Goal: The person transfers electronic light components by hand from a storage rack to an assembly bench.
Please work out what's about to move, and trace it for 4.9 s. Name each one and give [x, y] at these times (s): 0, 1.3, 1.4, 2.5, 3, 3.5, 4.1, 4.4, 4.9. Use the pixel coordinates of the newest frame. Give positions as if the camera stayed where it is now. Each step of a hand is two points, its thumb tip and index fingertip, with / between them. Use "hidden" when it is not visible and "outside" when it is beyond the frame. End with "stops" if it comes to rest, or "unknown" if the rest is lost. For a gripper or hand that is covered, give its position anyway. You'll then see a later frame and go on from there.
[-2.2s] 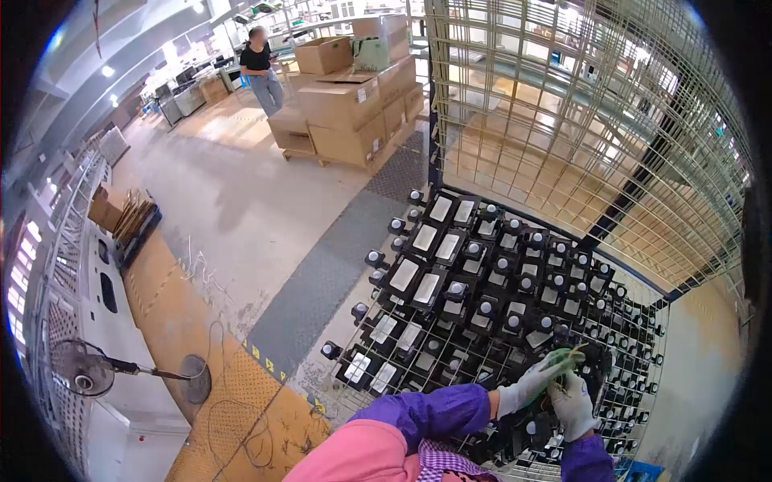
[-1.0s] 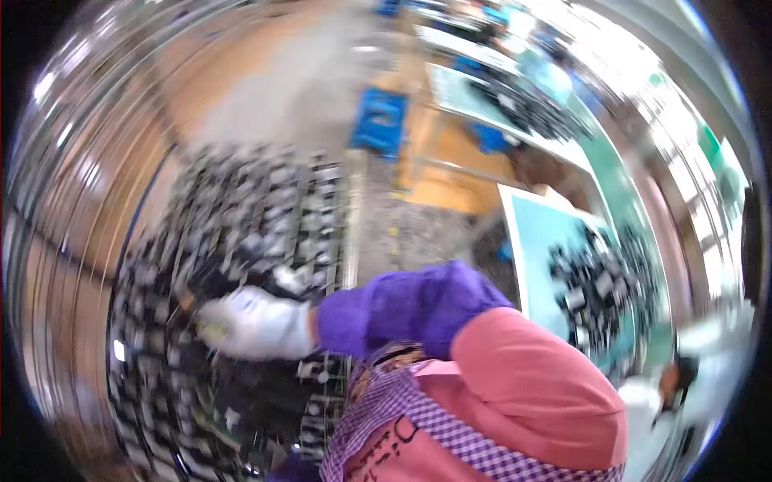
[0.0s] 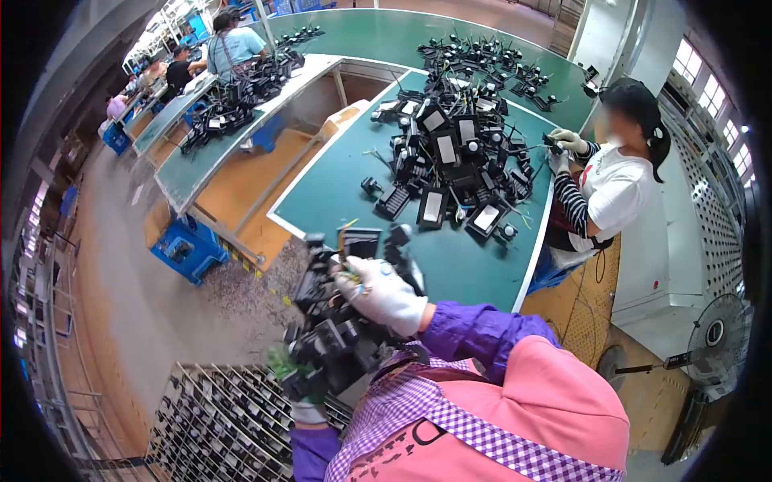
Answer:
bunch of black floodlights with wires: [346, 328] [379, 191] [388, 198] [384, 212] [384, 212] [384, 212] hidden hidden hidden
left hand: [268, 352]/[290, 327] [361, 112]/[366, 114] [376, 118]/[383, 120] [331, 134]/[341, 137] [310, 167]/[313, 165] [289, 265]/[287, 262] [277, 444]/[269, 443] outside outside
right hand: [339, 277]/[339, 275] [356, 119]/[357, 114] [365, 121]/[369, 118] [443, 127]/[445, 121] [396, 129]/[393, 128] [346, 250]/[342, 252] [286, 418]/[287, 419] outside outside

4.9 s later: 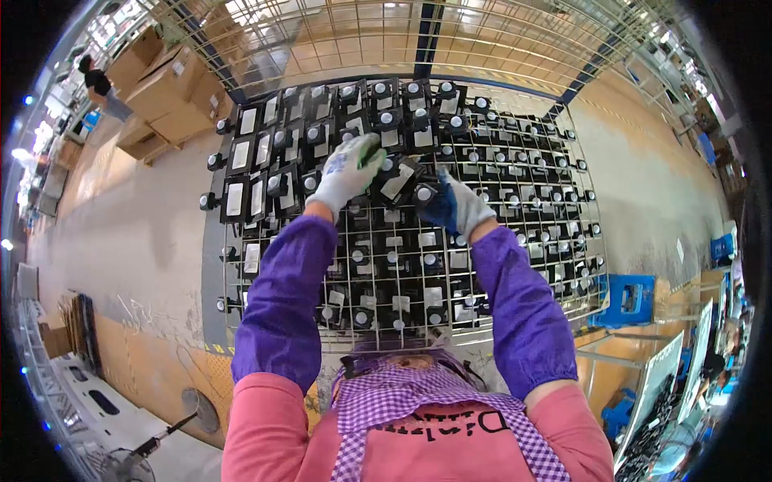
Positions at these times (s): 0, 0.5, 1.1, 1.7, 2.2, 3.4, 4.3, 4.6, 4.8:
bunch of black floodlights with wires: [401, 182] [400, 192] [351, 223] [349, 235] [353, 251] [375, 254] [356, 258] [350, 252] [352, 251]
left hand: [379, 151]/[374, 139] [402, 202]/[391, 188] [300, 170]/[287, 162] [304, 196]/[301, 180] [330, 199]/[332, 190] [333, 252]/[336, 213] [341, 247]/[335, 229] [211, 184]/[208, 184] [224, 178]/[213, 173]
right hand: [425, 187]/[415, 187] [414, 182]/[396, 183] [355, 191]/[350, 194] [346, 218]/[338, 219] [345, 227]/[341, 219] [358, 228]/[359, 230] [353, 222]/[356, 220] [359, 235]/[355, 235] [364, 233]/[355, 234]

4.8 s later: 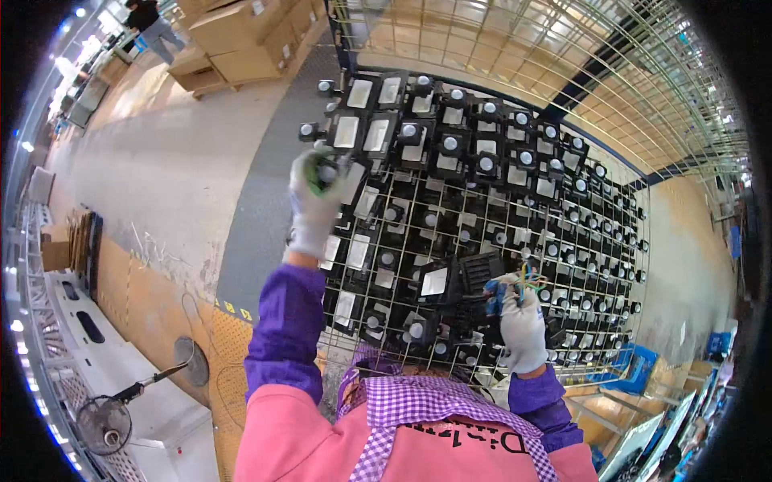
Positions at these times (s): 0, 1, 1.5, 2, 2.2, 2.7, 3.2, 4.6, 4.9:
bunch of black floodlights with wires: [470, 293] [486, 299] [490, 308] [493, 303] [502, 304] [602, 283] [644, 201] [598, 289] [605, 278]
left hand: [344, 165]/[331, 154] [490, 252]/[504, 229] [498, 281]/[523, 239] [496, 288]/[527, 225] [525, 281]/[553, 227] [566, 133]/[559, 117] [559, 125]/[546, 116] [569, 207]/[567, 182] [529, 135]/[521, 122]
right hand: [502, 287]/[491, 285] [502, 280]/[497, 272] [508, 287]/[511, 269] [505, 274]/[496, 264] [518, 263]/[510, 252] [642, 248]/[634, 247] [669, 194]/[668, 195] [624, 285]/[621, 276] [652, 268]/[648, 263]

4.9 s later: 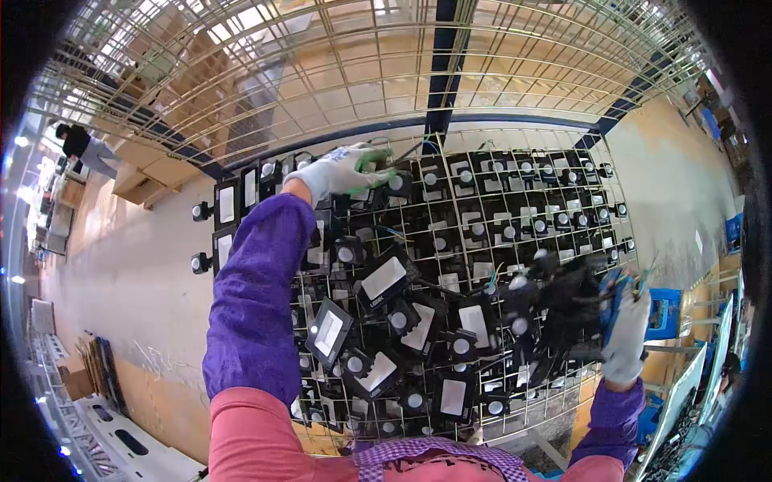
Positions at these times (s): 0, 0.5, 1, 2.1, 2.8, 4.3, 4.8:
bunch of black floodlights with wires: [557, 313] [550, 211] [433, 187] [516, 288] [511, 321] [587, 381] [594, 385]
left hand: [393, 179]/[391, 157] [285, 163]/[271, 154] [317, 176]/[308, 171] [202, 206]/[204, 198] [187, 223]/[204, 210] [352, 216]/[347, 203] [382, 202]/[364, 188]
right hand: [625, 276]/[618, 271] [615, 161]/[604, 160] [465, 107]/[453, 111] [606, 236]/[595, 234] [589, 267]/[575, 271] [655, 362]/[651, 351] [653, 375]/[651, 365]

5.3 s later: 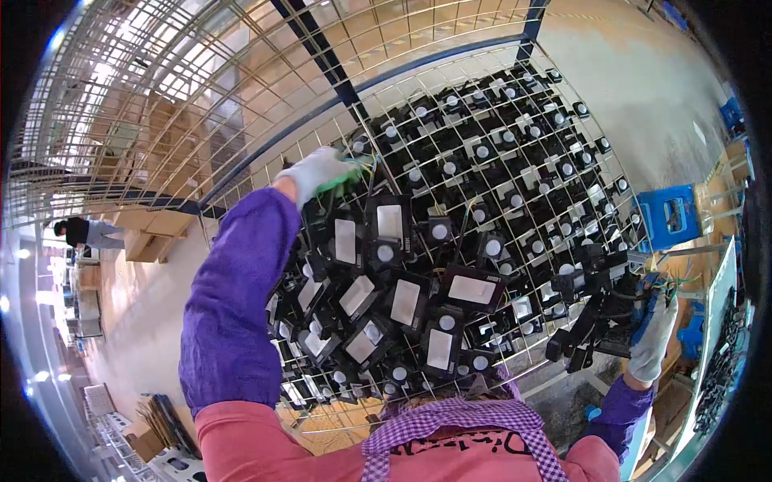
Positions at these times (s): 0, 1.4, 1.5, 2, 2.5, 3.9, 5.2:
bunch of black floodlights with wires: [597, 307] [607, 294] [606, 295] [599, 304] [604, 299] [579, 314] [721, 381]
small bunch of black floodlights with wires: [356, 231] [386, 239] [386, 245] [364, 290] [414, 282] [403, 281] [740, 309]
left hand: [361, 171]/[348, 180] [399, 175]/[395, 181] [400, 179]/[401, 185] [389, 212]/[389, 213] [469, 252]/[444, 239] [389, 238]/[389, 228] unknown
right hand: [660, 287]/[654, 275] [642, 269]/[636, 257] [641, 270]/[637, 258] [636, 273]/[632, 261] [636, 274]/[630, 263] [613, 286]/[607, 271] unknown

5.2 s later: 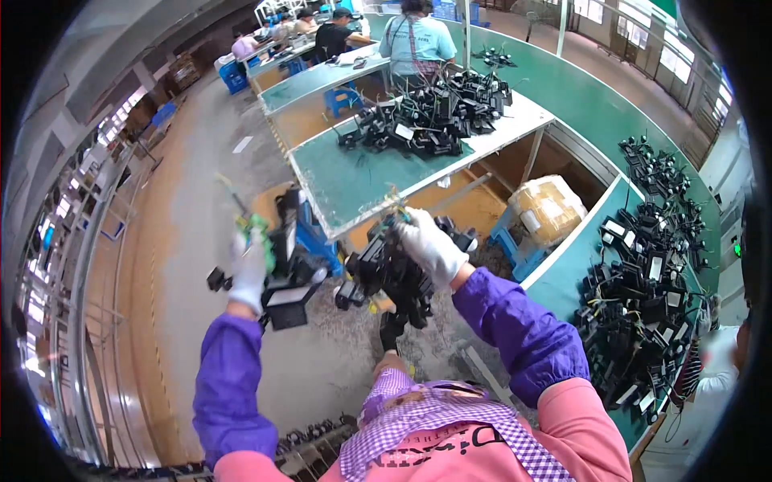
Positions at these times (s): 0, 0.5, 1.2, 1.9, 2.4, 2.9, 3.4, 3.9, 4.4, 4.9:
bunch of black floodlights with wires: [396, 268] [370, 118] [391, 138] [393, 139] [393, 139] [393, 139] hidden hidden hidden hidden
small bunch of black floodlights with wires: [280, 271] [337, 138] [347, 153] [345, 158] [345, 158] [345, 158] hidden hidden hidden hidden
left hand: [255, 221]/[263, 231] [317, 124]/[321, 127] [362, 142]/[356, 143] [347, 143]/[339, 134] [355, 153]/[347, 142] [314, 176]/[297, 166] [307, 269]/[293, 275] [320, 479]/outside outside outside
right hand: [393, 224]/[386, 226] [393, 103]/[387, 110] [412, 114]/[415, 126] [411, 105]/[419, 102] [398, 170]/[416, 153] [411, 198]/[411, 202] [380, 253]/[382, 258] [324, 396]/[328, 398] outside outside

